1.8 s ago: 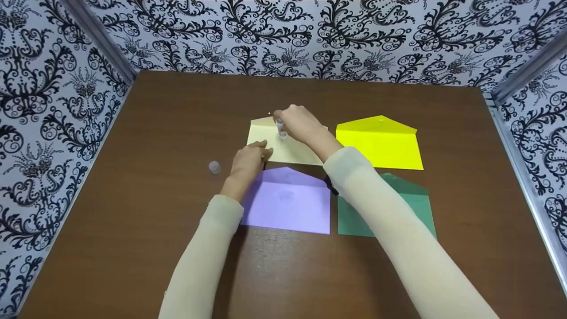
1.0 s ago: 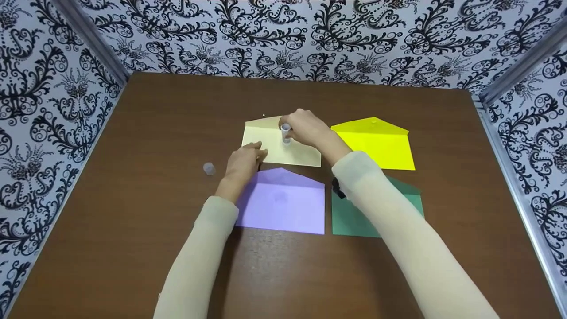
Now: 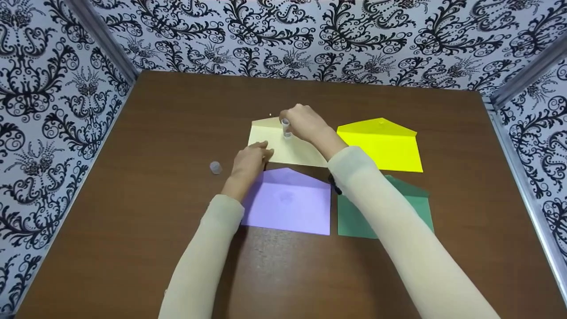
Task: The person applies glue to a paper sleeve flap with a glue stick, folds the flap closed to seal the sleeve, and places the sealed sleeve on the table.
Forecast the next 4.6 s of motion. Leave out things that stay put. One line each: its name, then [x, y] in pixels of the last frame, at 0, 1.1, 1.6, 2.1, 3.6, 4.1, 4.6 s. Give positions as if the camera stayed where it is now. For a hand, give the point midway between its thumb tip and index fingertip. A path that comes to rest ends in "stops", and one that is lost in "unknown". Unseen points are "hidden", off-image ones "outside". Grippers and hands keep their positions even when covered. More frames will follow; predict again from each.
white glue stick: [286, 128] [283, 134] [293, 135] [313, 119] [348, 132] [358, 131] [361, 133]
left hand: [273, 157] [274, 156] [271, 160] [269, 161] [287, 135] [283, 127] [285, 128]
right hand: [285, 129] [283, 134] [293, 135] [320, 122] [359, 138] [370, 139] [372, 140]

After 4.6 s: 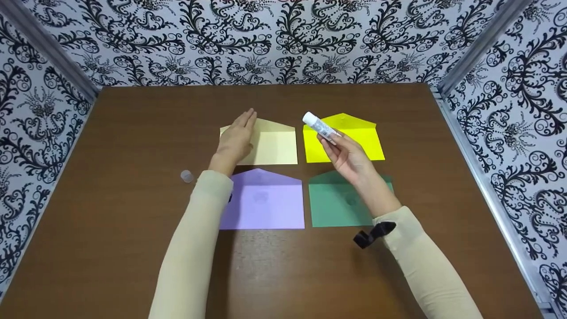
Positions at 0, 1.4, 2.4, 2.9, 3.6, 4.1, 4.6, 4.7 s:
white glue stick: [322, 128] [320, 132] [321, 135] [324, 135] [325, 136] [335, 135] [342, 131] [344, 130]
left hand: [253, 130] [260, 155] [258, 156] [258, 154] [263, 149] [263, 148] [277, 139] [280, 139]
right hand: [333, 133] [331, 137] [332, 139] [335, 140] [336, 141] [345, 139] [353, 136] [355, 136]

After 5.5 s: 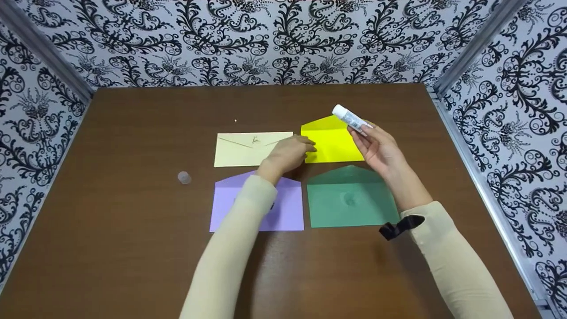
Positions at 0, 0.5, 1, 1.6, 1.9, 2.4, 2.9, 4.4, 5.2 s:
white glue stick: [351, 120] [359, 117] [359, 120] [355, 133] [350, 134] [340, 136] [336, 130] [344, 133] [335, 132]
right hand: [364, 126] [371, 122] [366, 121] [356, 134] [349, 136] [340, 136] [337, 130] [343, 135] [335, 133]

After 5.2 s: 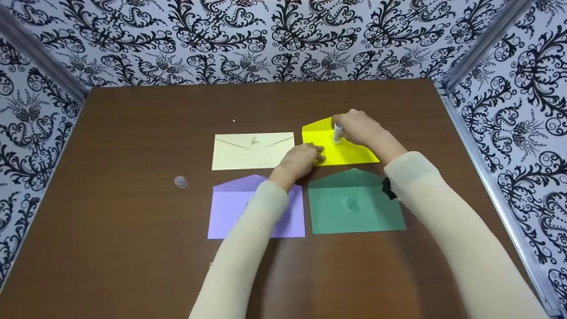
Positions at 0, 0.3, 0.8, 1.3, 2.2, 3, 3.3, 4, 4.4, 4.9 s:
white glue stick: [338, 133] [341, 129] [348, 131] [351, 135] [342, 135] [344, 130] [347, 131] [349, 134] [347, 137] [339, 135]
right hand: [337, 134] [341, 131] [348, 132] [349, 136] [340, 136] [344, 131] [348, 131] [350, 135] [346, 138] [339, 136]

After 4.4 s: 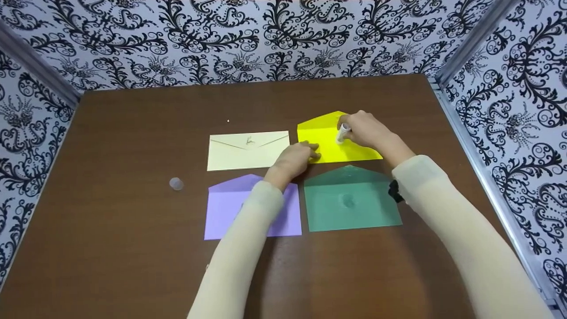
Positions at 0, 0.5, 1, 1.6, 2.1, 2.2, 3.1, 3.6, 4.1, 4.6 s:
white glue stick: [342, 134] [333, 132] [342, 128] [344, 132] [345, 135] [346, 135] [357, 141] [358, 136] [360, 129] [367, 125]
right hand: [341, 135] [334, 133] [343, 129] [344, 134] [343, 136] [345, 137] [364, 144] [365, 139] [367, 136] [370, 134]

